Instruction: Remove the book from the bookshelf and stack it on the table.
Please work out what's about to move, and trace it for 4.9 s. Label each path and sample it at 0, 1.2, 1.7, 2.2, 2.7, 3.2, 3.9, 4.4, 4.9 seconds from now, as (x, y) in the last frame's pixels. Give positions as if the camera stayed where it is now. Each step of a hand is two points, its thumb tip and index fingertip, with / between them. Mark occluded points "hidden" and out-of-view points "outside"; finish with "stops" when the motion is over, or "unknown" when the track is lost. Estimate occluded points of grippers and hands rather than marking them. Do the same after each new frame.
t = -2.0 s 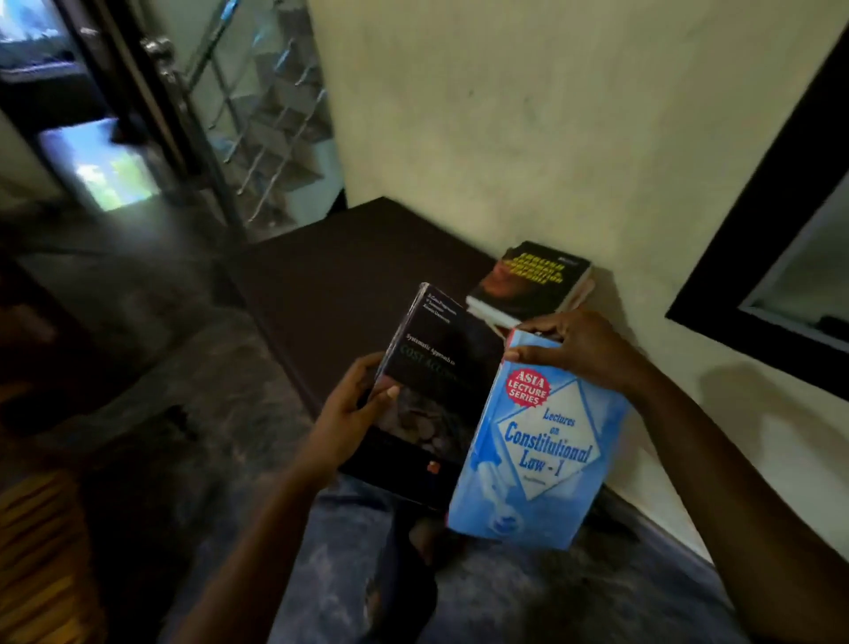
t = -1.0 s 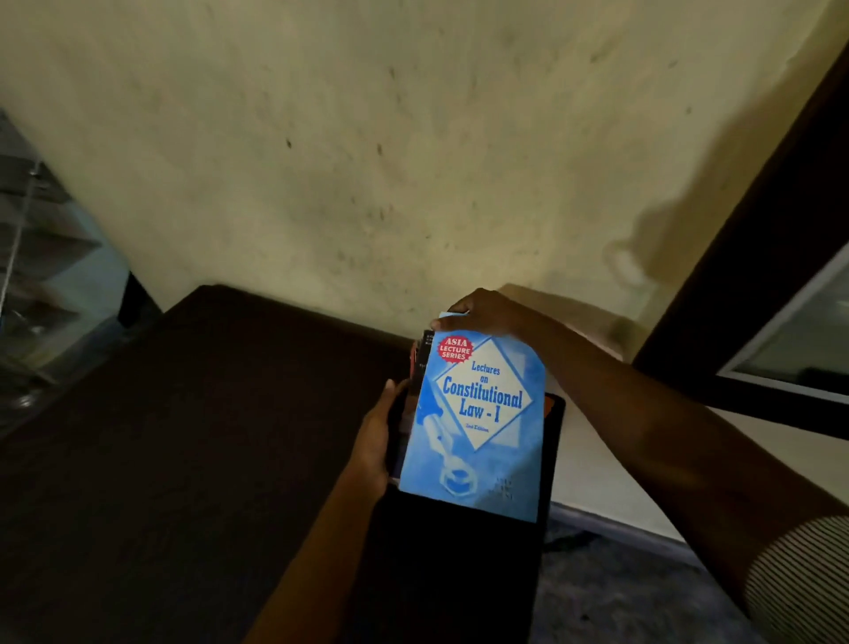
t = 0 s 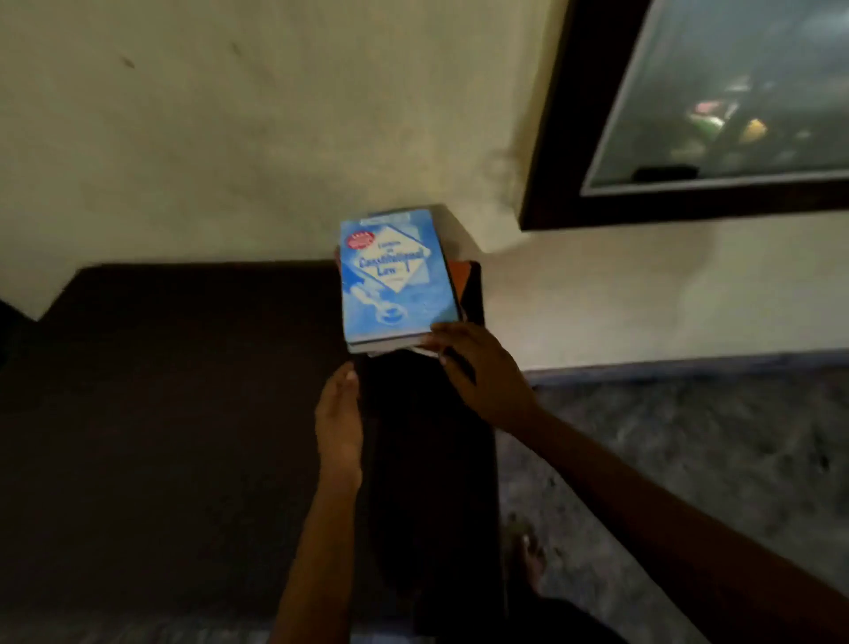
left hand: (357, 380)/(360, 368) outside outside outside outside outside outside outside outside
right hand: (444, 357)/(427, 338) outside outside outside outside outside outside outside outside

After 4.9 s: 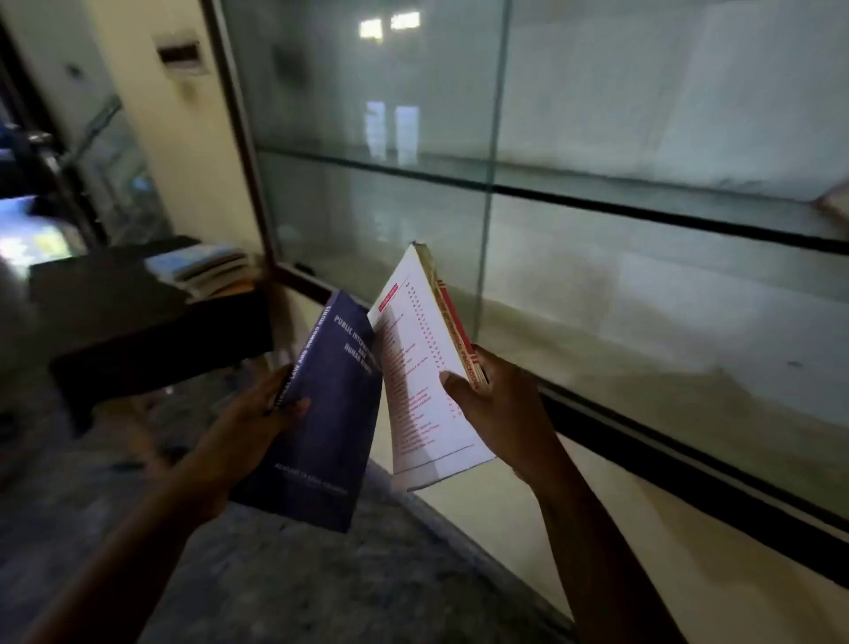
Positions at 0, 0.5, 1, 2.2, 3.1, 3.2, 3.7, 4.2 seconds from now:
purple Public International Law book: (322, 412) outside outside (81, 263) (85, 239) (104, 238) (165, 245) (173, 242)
yellow and red Criminal Procedure book: (427, 369) outside outside (150, 245) (107, 217) stops
left hand: (303, 413)/(308, 373) outside outside (73, 259)/(84, 252) (64, 230)/(82, 230) (85, 225)/(105, 228) (135, 232)/(165, 251) (148, 237)/(165, 245)
right hand: (425, 371)/(433, 343) (34, 489)/(55, 461) (4, 418)/(30, 406) (137, 270)/(155, 251) (97, 240)/(108, 241) (115, 236)/(128, 237) (163, 253)/(185, 249) (154, 266)/(170, 254)

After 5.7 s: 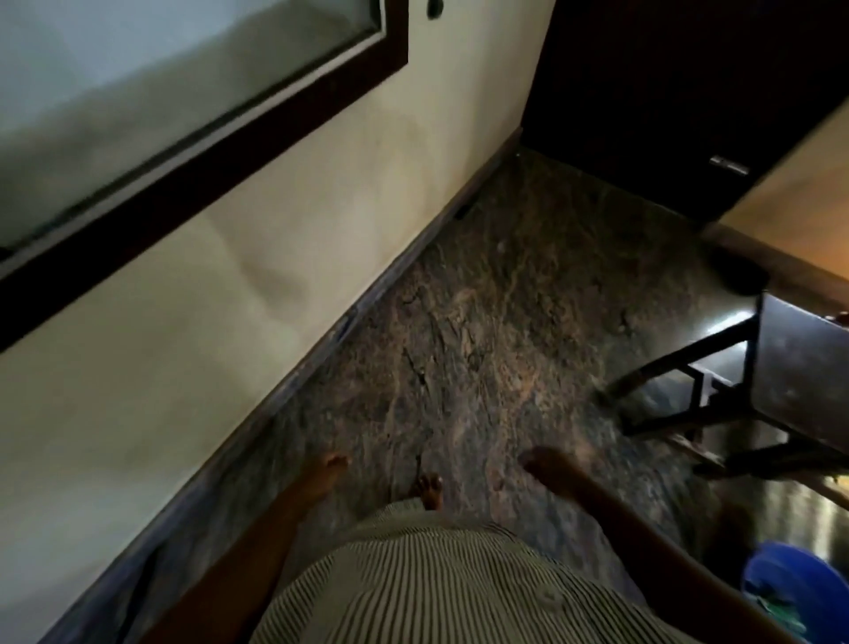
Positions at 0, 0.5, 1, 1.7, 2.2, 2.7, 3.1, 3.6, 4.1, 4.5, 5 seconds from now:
yellow and maroon Business Statistics book: hidden hidden outside outside outside outside outside (166, 217) outside outside hidden
red and yellow Mathematics book: hidden hidden outside outside outside outside outside (300, 68) outside outside hidden

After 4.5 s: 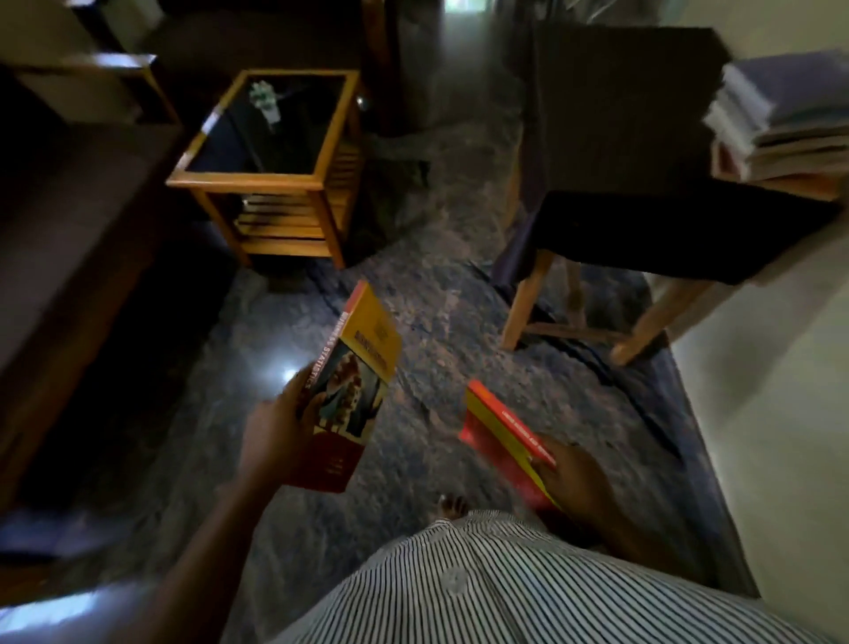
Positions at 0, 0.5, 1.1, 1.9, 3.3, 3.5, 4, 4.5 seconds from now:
yellow and maroon Business Statistics book: (345, 392) (307, 252) (438, 23) (696, 14) (737, 27) (737, 27) hidden hidden
red and yellow Mathematics book: (507, 445) (427, 215) (499, 36) outside (670, 59) (675, 46) (701, 45) (699, 48)
left hand: (314, 394)/(310, 360) (286, 267)/(282, 251) (423, 28)/(432, 12) (693, 2)/(701, 11) (668, 47)/(675, 61) (684, 38)/(695, 49) (674, 27)/(690, 65) (645, 51)/(660, 58)
right hand: (522, 448)/(521, 429) (437, 216)/(441, 211) (508, 40)/(514, 41) outside (671, 86)/(684, 117) (683, 68)/(686, 91) (685, 90)/(703, 110) (642, 80)/(656, 97)

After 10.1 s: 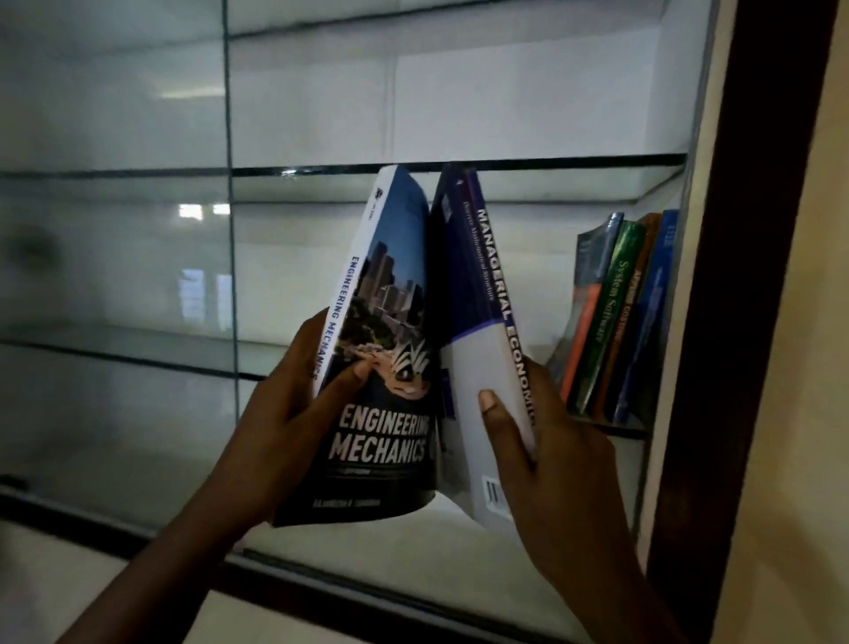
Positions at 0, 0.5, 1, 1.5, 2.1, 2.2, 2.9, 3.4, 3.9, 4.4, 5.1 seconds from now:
Engineering Mechanics book: (371, 352) outside hidden hidden hidden hidden outside outside outside outside outside
Managerial Economics and navy-white book pair: (480, 345) outside hidden outside hidden outside outside outside outside outside outside
left hand: (383, 363)/(364, 307) outside unknown
right hand: (479, 391)/(489, 347) outside unknown

